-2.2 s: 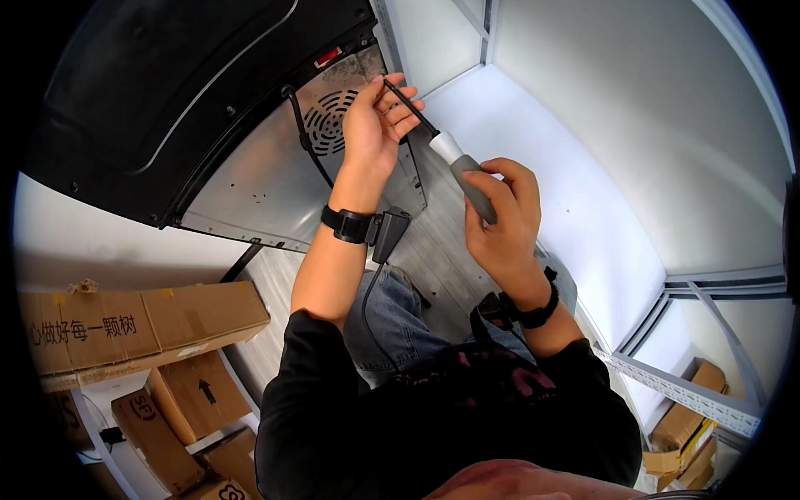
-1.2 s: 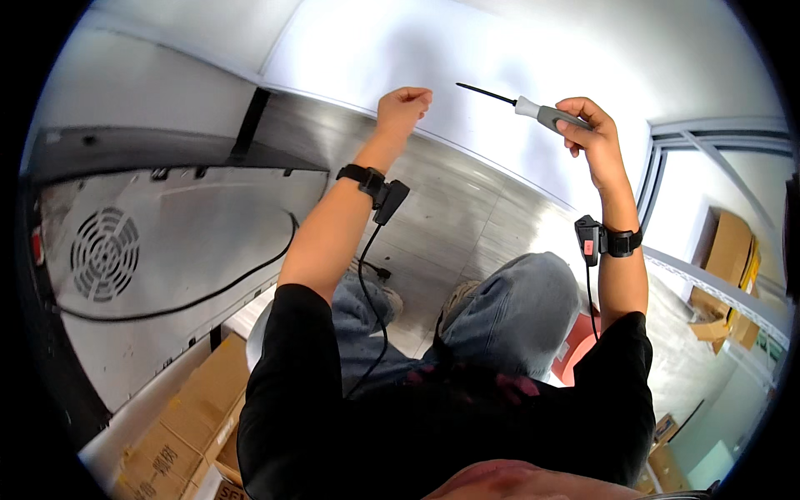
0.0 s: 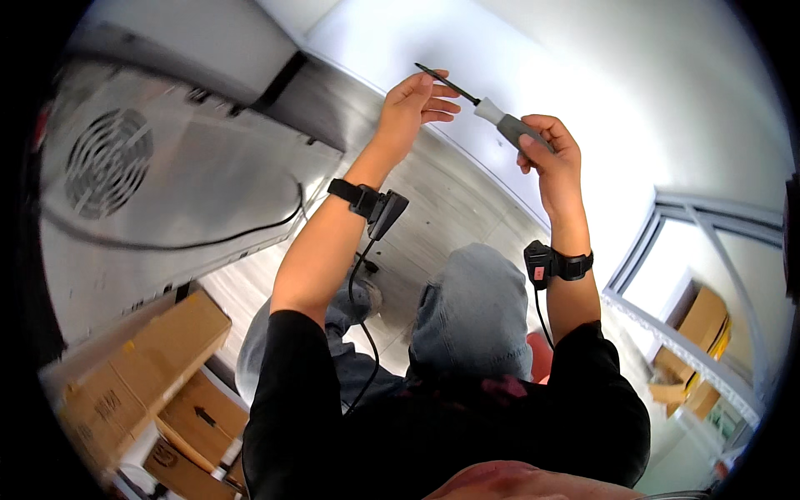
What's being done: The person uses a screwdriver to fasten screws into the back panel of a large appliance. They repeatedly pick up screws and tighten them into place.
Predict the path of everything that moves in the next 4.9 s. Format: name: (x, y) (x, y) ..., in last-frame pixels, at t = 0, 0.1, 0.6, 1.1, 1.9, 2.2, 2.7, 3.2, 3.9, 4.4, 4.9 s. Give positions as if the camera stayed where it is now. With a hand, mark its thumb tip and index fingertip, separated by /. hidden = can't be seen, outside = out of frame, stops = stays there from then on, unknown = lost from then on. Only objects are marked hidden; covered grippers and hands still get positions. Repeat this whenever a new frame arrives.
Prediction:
gray and white screwdriver: (491, 112) (442, 98) (283, 163) (290, 154) (282, 126) (283, 123) (289, 122) (291, 121) (289, 121) (284, 121) (267, 135)
left hand: (428, 75)/(448, 77) (376, 65)/(399, 65) (223, 125)/(241, 119) (222, 112)/(231, 95) (213, 87)/(223, 68) (211, 82)/(223, 61) (218, 79)/(226, 61) (220, 78)/(228, 62) (223, 84)/(232, 73) (234, 83)/(248, 77) (228, 92)/(250, 93)
right hand: (522, 137)/(524, 121) (478, 135)/(483, 109) (319, 204)/(319, 160) (326, 204)/(325, 172) (321, 182)/(324, 151) (322, 179)/(329, 149) (329, 168)/(338, 141) (332, 161)/(340, 135) (329, 159)/(338, 140) (321, 177)/(343, 126) (304, 196)/(301, 165)

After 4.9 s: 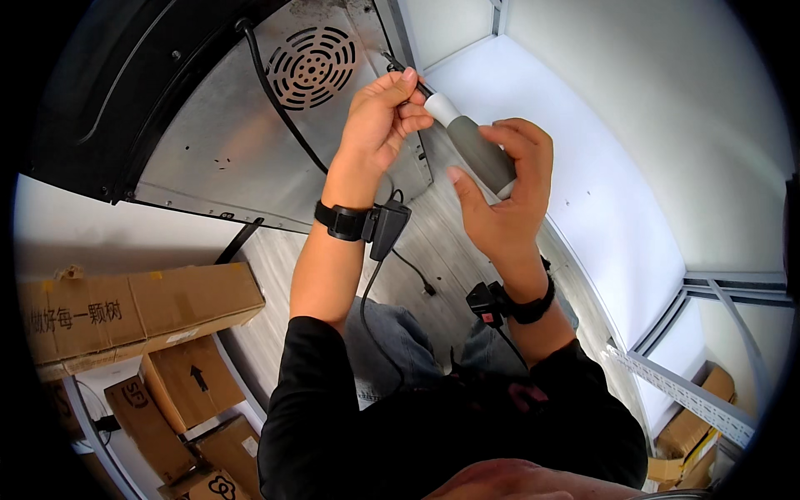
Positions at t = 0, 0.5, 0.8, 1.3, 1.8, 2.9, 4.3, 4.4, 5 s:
gray and white screwdriver: (444, 111) (443, 112) (447, 114) (447, 117) (445, 128) (457, 138) (594, 240) stops
small metal screw: (384, 54) (384, 53) (384, 55) (385, 58) (385, 58) (383, 59) (567, 207) (568, 208) hidden
left hand: (408, 72)/(423, 81) (422, 85)/(431, 96) (419, 78)/(429, 76) (418, 79)/(419, 66) (432, 102)/(417, 67) (380, 69)/(407, 65) (565, 210)/(565, 208) (564, 210)/(565, 208) (562, 208)/(562, 203)
right hand: (468, 161)/(489, 131) (464, 162)/(497, 126) (463, 164)/(497, 129) (463, 168)/(497, 132) (470, 153)/(504, 126) (476, 179)/(488, 154) (588, 256)/(592, 244) (588, 256)/(592, 244) (592, 255)/(598, 242)

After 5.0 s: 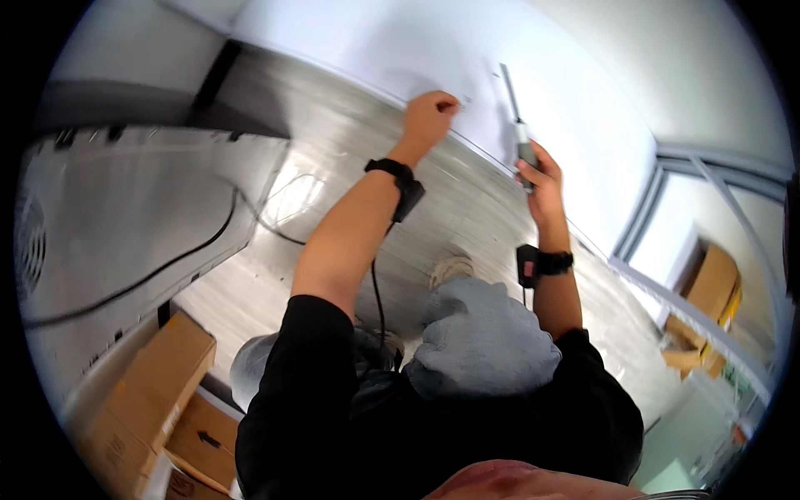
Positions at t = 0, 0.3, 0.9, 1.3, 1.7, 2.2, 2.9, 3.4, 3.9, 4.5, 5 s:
gray and white screwdriver: (521, 134) (495, 64) (162, 179) (192, 159) (189, 159) (190, 155) (180, 152) (181, 146) (185, 152) (183, 150) (182, 156)
left hand: (456, 108)/(454, 101) (368, 92)/(368, 79) (116, 140)/(136, 111) (132, 126)/(145, 106) (132, 125)/(138, 104) (129, 121)/(137, 98) (137, 126)/(143, 100) (138, 129)/(142, 99) (145, 129)/(143, 97) stops
right hand: (519, 161)/(524, 140) (510, 113)/(501, 72) (213, 226)/(202, 158) (211, 217)/(219, 165) (213, 205)/(222, 166) (220, 184)/(218, 162) (214, 210)/(196, 168) (222, 200)/(207, 151) (219, 207)/(224, 151) (216, 186)/(226, 153) (205, 208)/(219, 155)

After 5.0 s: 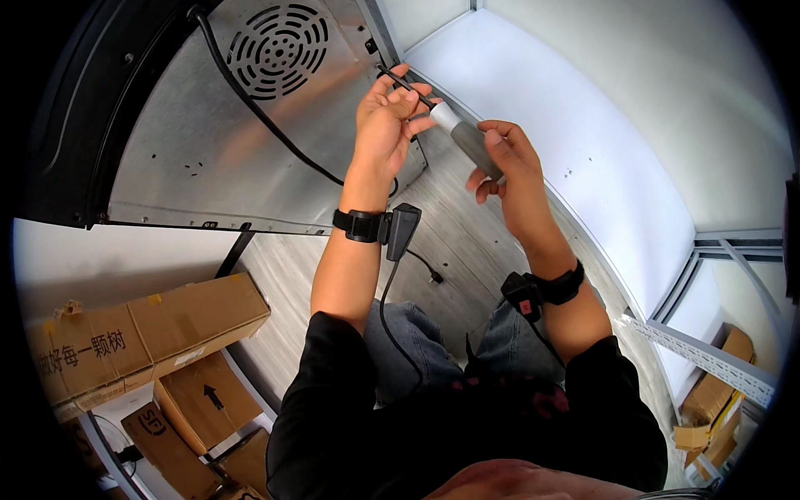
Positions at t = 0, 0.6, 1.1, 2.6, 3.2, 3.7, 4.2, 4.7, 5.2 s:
gray and white screwdriver: (446, 119) (444, 120) (448, 125) (600, 209) (603, 217) (604, 146) (395, 235) (247, 302) (239, 307)
small metal screw: (380, 67) (379, 67) (380, 64) (572, 182) (575, 187) hidden hidden hidden hidden
left hand: (414, 92)/(411, 71) (410, 84)/(396, 69) (396, 81)/(399, 68) (569, 182)/(569, 180) (573, 189)/(572, 186) (563, 137)/(566, 117) (240, 206)/(272, 169) (167, 213)/(186, 181) (162, 211)/(186, 172)
right hand: (477, 150)/(482, 130) (474, 150)/(470, 136) (474, 164)/(475, 134) (613, 230)/(609, 218) (612, 239)/(610, 227) (633, 172)/(617, 149) (494, 272)/(462, 212) (295, 376)/(289, 332) (281, 380)/(281, 343)

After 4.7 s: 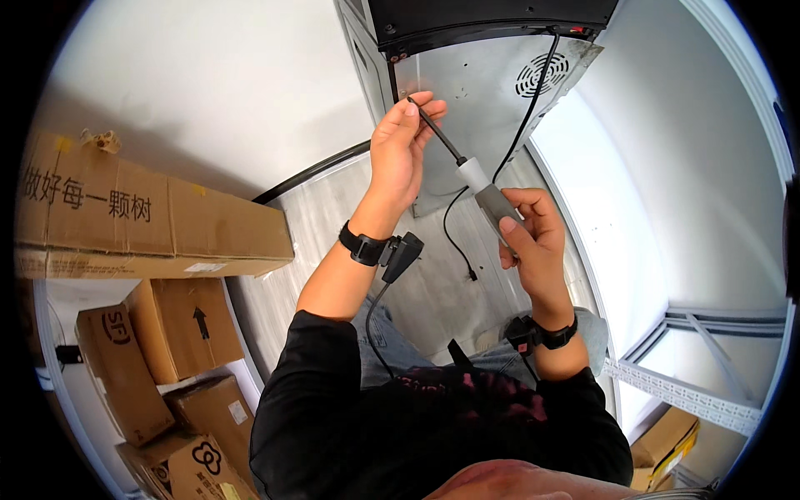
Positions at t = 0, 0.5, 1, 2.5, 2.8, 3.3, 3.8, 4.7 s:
left hand: (410, 103)/(431, 96) (409, 99)/(429, 90) (411, 98)/(432, 92) (416, 103)/(437, 94) (425, 104)/(439, 94) stops
right hand: (501, 219)/(505, 195) (495, 219)/(491, 203) (503, 214)/(492, 202) (481, 234)/(501, 207) (485, 230)/(515, 202) (486, 235)/(528, 206) (502, 227)/(551, 197) (503, 224)/(534, 185)

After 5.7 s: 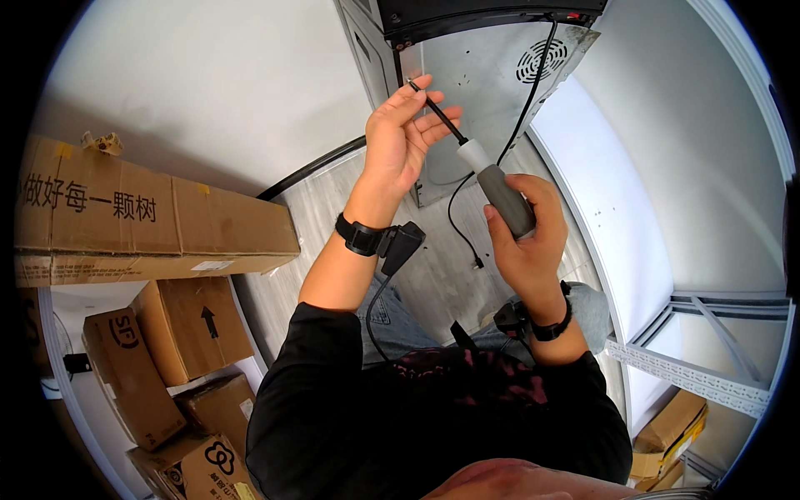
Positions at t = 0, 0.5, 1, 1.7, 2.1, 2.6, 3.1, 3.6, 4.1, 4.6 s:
gray and white screwdriver: (475, 156) (477, 154) (475, 156) (476, 159) (475, 160) (478, 158) (487, 159) (489, 160) (496, 161) (499, 159)
left hand: (413, 91)/(430, 80) (405, 87)/(429, 82) (422, 96)/(429, 81) (417, 97)/(431, 81) (402, 83)/(428, 83) (400, 84)/(430, 79) (398, 86)/(431, 79) (398, 86)/(435, 80) (402, 73)/(430, 80) (400, 83)/(436, 79)
right hand: (495, 206)/(512, 179) (500, 206)/(522, 173) (495, 208)/(519, 174) (494, 212)/(505, 196) (495, 213)/(504, 197) (497, 212)/(505, 197) (508, 212)/(519, 196) (510, 212)/(522, 196) (517, 211)/(531, 196) (522, 208)/(538, 193)

